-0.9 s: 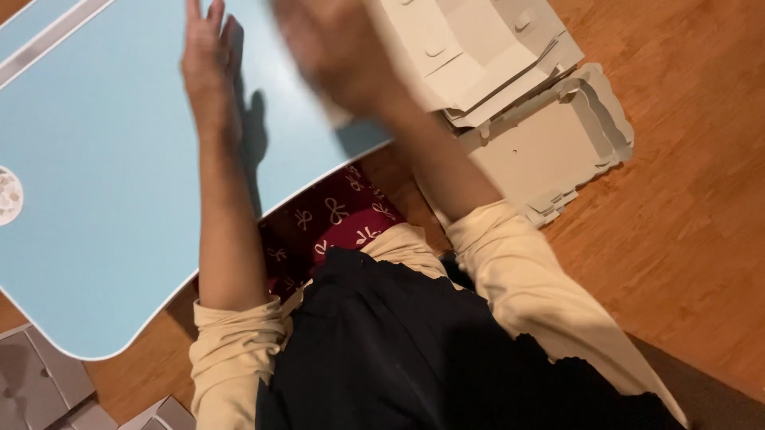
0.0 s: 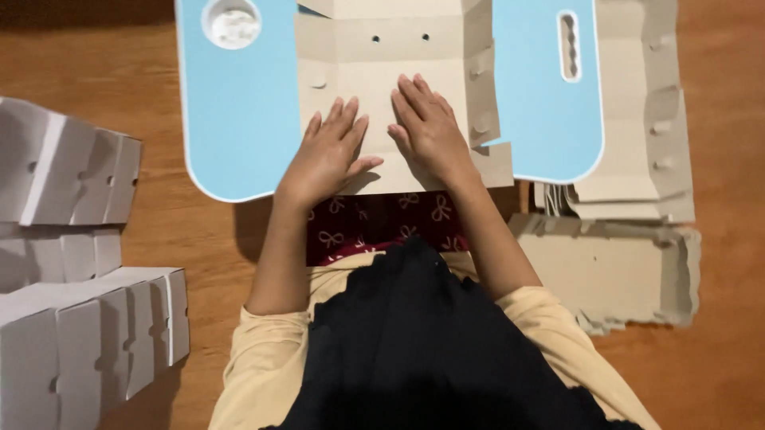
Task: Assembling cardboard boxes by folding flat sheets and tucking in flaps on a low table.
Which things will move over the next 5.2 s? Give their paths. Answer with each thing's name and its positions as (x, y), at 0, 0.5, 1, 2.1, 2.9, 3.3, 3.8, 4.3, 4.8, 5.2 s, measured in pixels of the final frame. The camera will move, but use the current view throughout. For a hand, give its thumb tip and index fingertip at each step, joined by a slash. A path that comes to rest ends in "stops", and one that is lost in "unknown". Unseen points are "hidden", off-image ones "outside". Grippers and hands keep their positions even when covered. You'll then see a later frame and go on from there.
flat die-cut cardboard box sheet: (397, 54) (389, 54) (388, 49) (395, 41) (396, 40) (395, 37) (394, 38) (393, 30) stops
left hand: (379, 165)/(371, 119) (351, 209)/(354, 146) (342, 163)/(343, 160) (355, 195)/(349, 139) (397, 197)/(384, 132) (410, 186)/(404, 120) (410, 186)/(404, 119) (418, 157)/(414, 106) (417, 148)/(416, 97) (418, 147)/(415, 98)
right hand: (390, 128)/(394, 92) (448, 176)/(438, 124) (471, 157)/(457, 152) (448, 190)/(456, 128) (432, 174)/(447, 126) (420, 113)/(417, 81) (425, 78)/(431, 49) (459, 37)/(456, 38) outside outside

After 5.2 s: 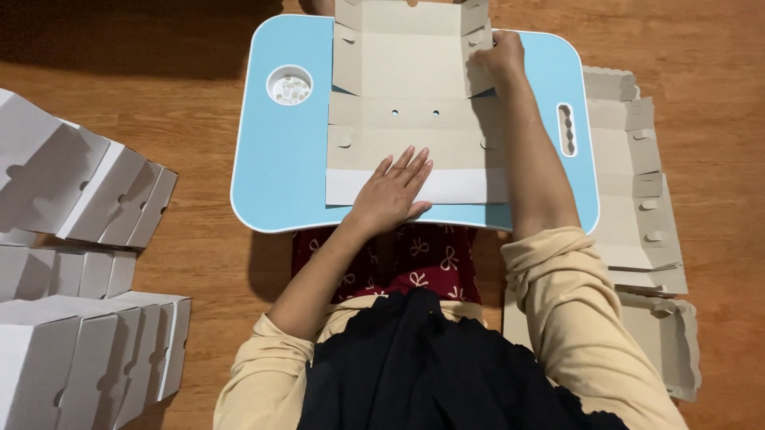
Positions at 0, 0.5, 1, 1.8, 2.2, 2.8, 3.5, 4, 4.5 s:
flat die-cut cardboard box sheet: (414, 104) (416, 104) (416, 104) (416, 145) (421, 142) (419, 131) stops
left hand: (430, 203)/(430, 161) (429, 203)/(430, 161) (434, 214)/(432, 168) (341, 240)/(357, 227) (345, 150)/(339, 159) (347, 138)/(341, 134) (404, 164)/(412, 130) (420, 180)/(421, 151) (402, 168)/(393, 134)
right hand: (476, 56)/(479, 42) (491, 57)/(492, 33) (456, 145)/(462, 108) (506, 231)/(482, 223) (516, 144)/(511, 151) (496, 129)/(491, 131) (491, 140)/(496, 121) (416, 152)/(413, 129) (427, 148)/(435, 119)

